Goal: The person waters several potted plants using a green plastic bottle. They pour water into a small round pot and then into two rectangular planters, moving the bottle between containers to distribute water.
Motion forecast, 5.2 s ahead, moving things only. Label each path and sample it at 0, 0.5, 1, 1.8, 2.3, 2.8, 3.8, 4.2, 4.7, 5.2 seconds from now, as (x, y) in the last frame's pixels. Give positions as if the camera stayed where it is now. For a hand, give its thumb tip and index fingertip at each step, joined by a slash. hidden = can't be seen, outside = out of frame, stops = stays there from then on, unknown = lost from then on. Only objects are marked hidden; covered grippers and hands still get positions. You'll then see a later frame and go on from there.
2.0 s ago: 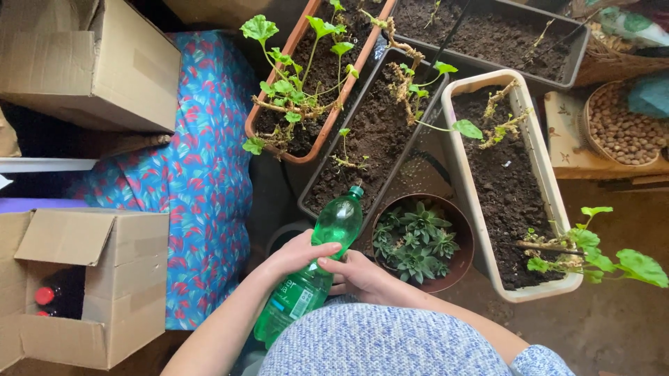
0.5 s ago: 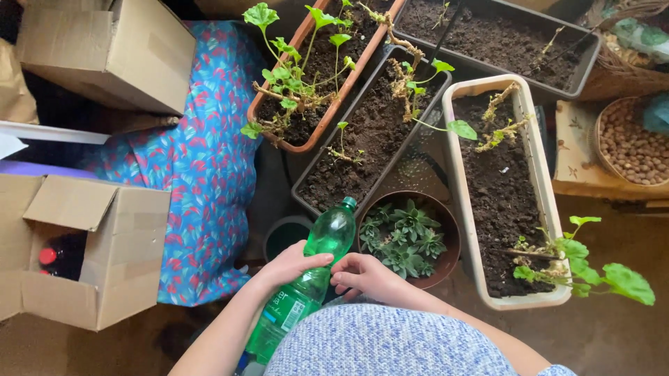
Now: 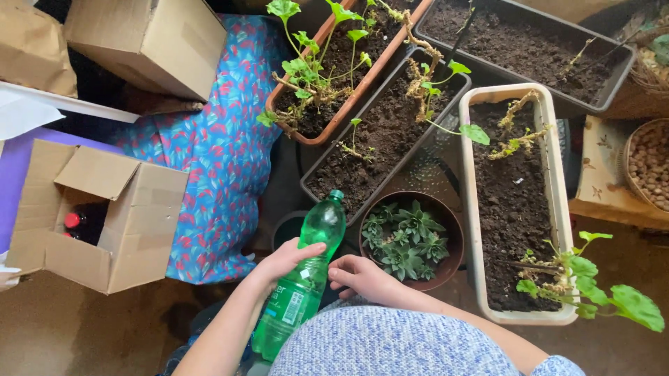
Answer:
green plastic water bottle: (302, 276) (295, 267) (285, 265) (293, 265) (313, 255) (299, 259) (286, 273) (289, 275) (298, 275) (298, 280)
left hand: (332, 248)/(321, 251) (331, 239)/(320, 247) (312, 228)/(306, 242) (319, 231)/(312, 247) (347, 228)/(338, 239) (329, 230)/(322, 244) (308, 238)/(303, 253) (313, 240)/(306, 256) (328, 244)/(318, 259) (323, 247)/(313, 259)
right hand: (329, 272)/(331, 270) (300, 245)/(307, 254) (290, 238)/(292, 247) (296, 241)/(298, 249) (320, 231)/(320, 237) (301, 235)/(303, 242) (285, 250)/(290, 257) (289, 252)/(294, 258) (304, 253)/(306, 258) (304, 257)/(306, 263)

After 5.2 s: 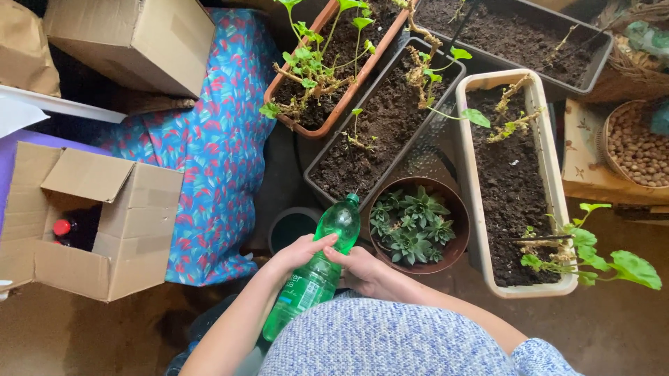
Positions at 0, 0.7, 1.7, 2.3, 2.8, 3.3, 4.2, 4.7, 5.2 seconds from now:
green plastic water bottle: (314, 270) (296, 272) (306, 257) (322, 251) (324, 251) (332, 247) (316, 259) (331, 240) (360, 214)
left hand: (337, 236)/(326, 250) (321, 234)/(313, 252) (337, 223)/(327, 238) (358, 222)/(343, 239) (362, 223)/(346, 238) (374, 220)/(356, 233) (356, 230)/(340, 242) (373, 216)/(357, 226) (382, 174)/(381, 198)
right hand: (320, 247)/(319, 254) (297, 248)/(300, 255) (310, 234)/(311, 240) (325, 230)/(324, 239) (328, 231)/(327, 238) (339, 227)/(337, 233) (324, 237)/(323, 244) (339, 222)/(336, 226) (360, 180)/(354, 199)

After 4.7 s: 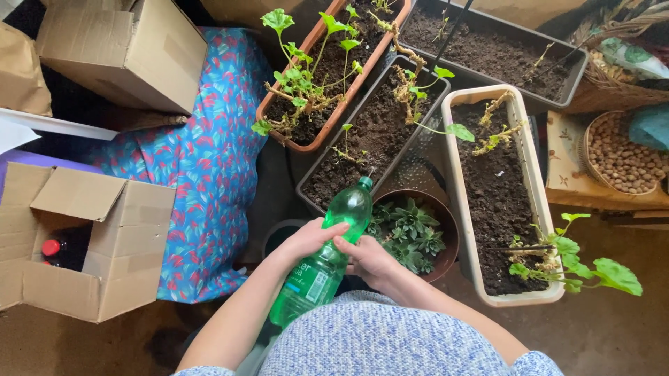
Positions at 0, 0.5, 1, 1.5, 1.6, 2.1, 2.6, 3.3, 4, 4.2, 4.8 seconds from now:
green plastic water bottle: (323, 254) (351, 227) (368, 233) (362, 236) (364, 235) (377, 229) (380, 221) (382, 214) (372, 211) stops
left hand: (364, 229)/(349, 239) (371, 188)/(371, 211) (378, 201)/(368, 220) (373, 206)/(364, 225) (376, 206)/(366, 224) (388, 199)/(375, 215) (390, 194)/(377, 209) (390, 185)/(378, 199) (379, 184)/(369, 200) stops
right hand: (330, 235)/(328, 239) (350, 194)/(345, 212) (364, 199)/(355, 216) (353, 202)/(348, 223) (356, 201)/(350, 223) (376, 195)/(367, 214) (380, 189)/(372, 205) (380, 181)/(373, 199) (368, 179)/(364, 198) stops

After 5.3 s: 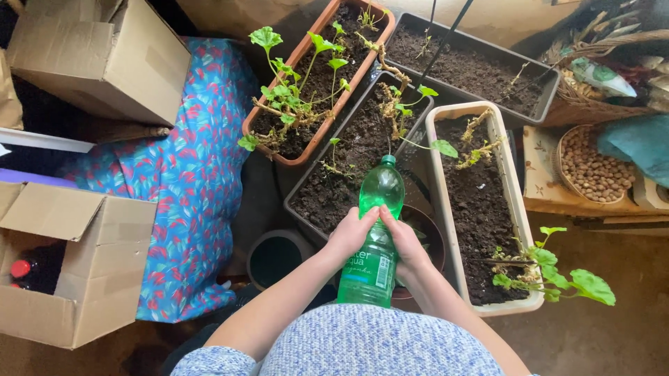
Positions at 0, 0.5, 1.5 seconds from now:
green plastic water bottle: (374, 235) (362, 243) (351, 249)
left hand: (383, 207)/(368, 219) (374, 211)/(359, 225) (363, 217)/(350, 231)
right hand: (375, 202)/(366, 219) (363, 210)/(352, 226) (348, 217)/(339, 234)

